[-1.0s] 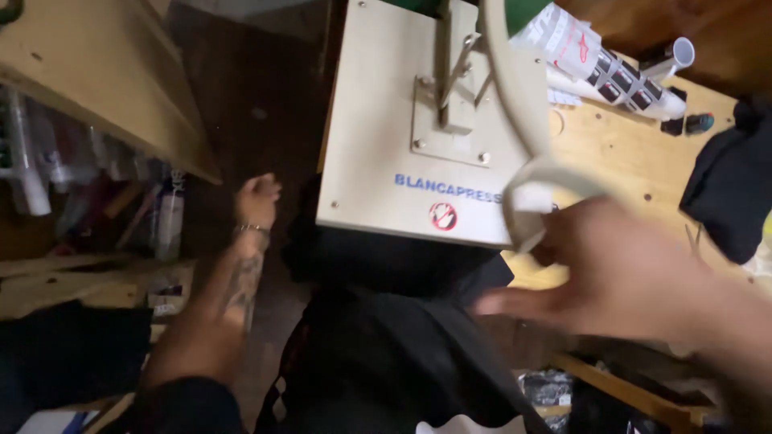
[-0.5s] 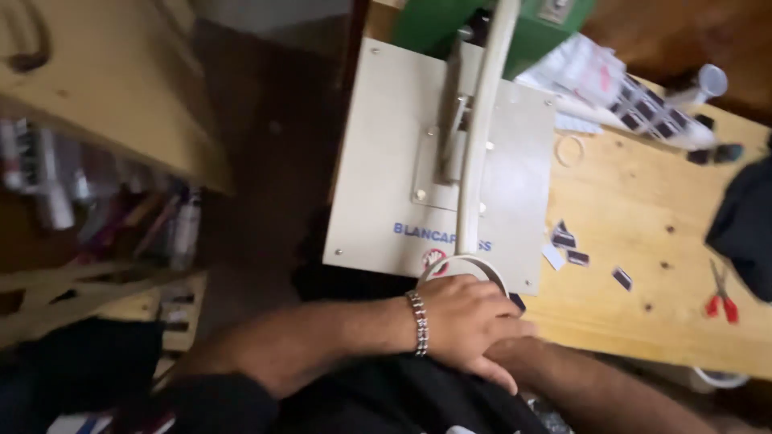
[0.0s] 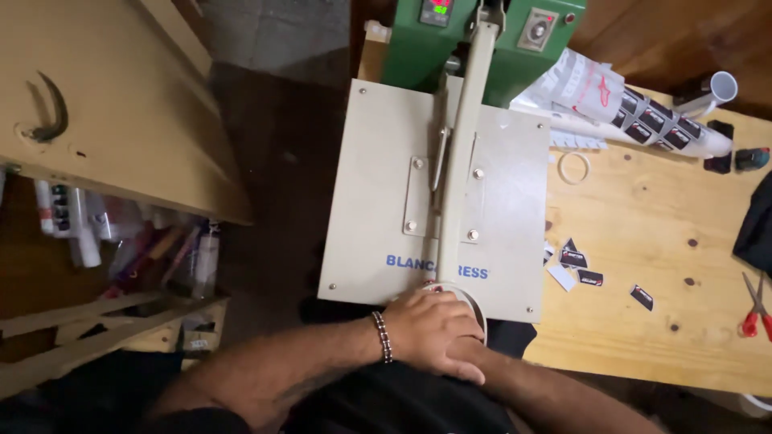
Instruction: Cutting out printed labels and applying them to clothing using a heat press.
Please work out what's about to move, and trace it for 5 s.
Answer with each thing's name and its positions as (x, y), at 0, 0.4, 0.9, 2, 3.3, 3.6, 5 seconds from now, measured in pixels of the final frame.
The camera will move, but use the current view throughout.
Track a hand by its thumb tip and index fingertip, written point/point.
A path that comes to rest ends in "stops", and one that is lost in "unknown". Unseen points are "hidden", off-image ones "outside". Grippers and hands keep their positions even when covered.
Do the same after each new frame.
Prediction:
cream heat press lever with ring handle: (457, 178) (460, 171) (448, 166) (455, 172) (458, 174) (459, 165) (385, 153)
left hand: (475, 385)/(473, 339) (476, 380)/(476, 333) (475, 367)/(476, 321) (478, 374)/(473, 326) (481, 371)/(474, 329) (480, 370)/(476, 324) (345, 257)/(334, 261)
right hand: (414, 283)/(414, 281) (452, 304)/(443, 298) (452, 313)/(439, 300) (452, 339)/(445, 314) (431, 326)/(434, 315) (434, 327)/(435, 310) (632, 218)/(631, 219)

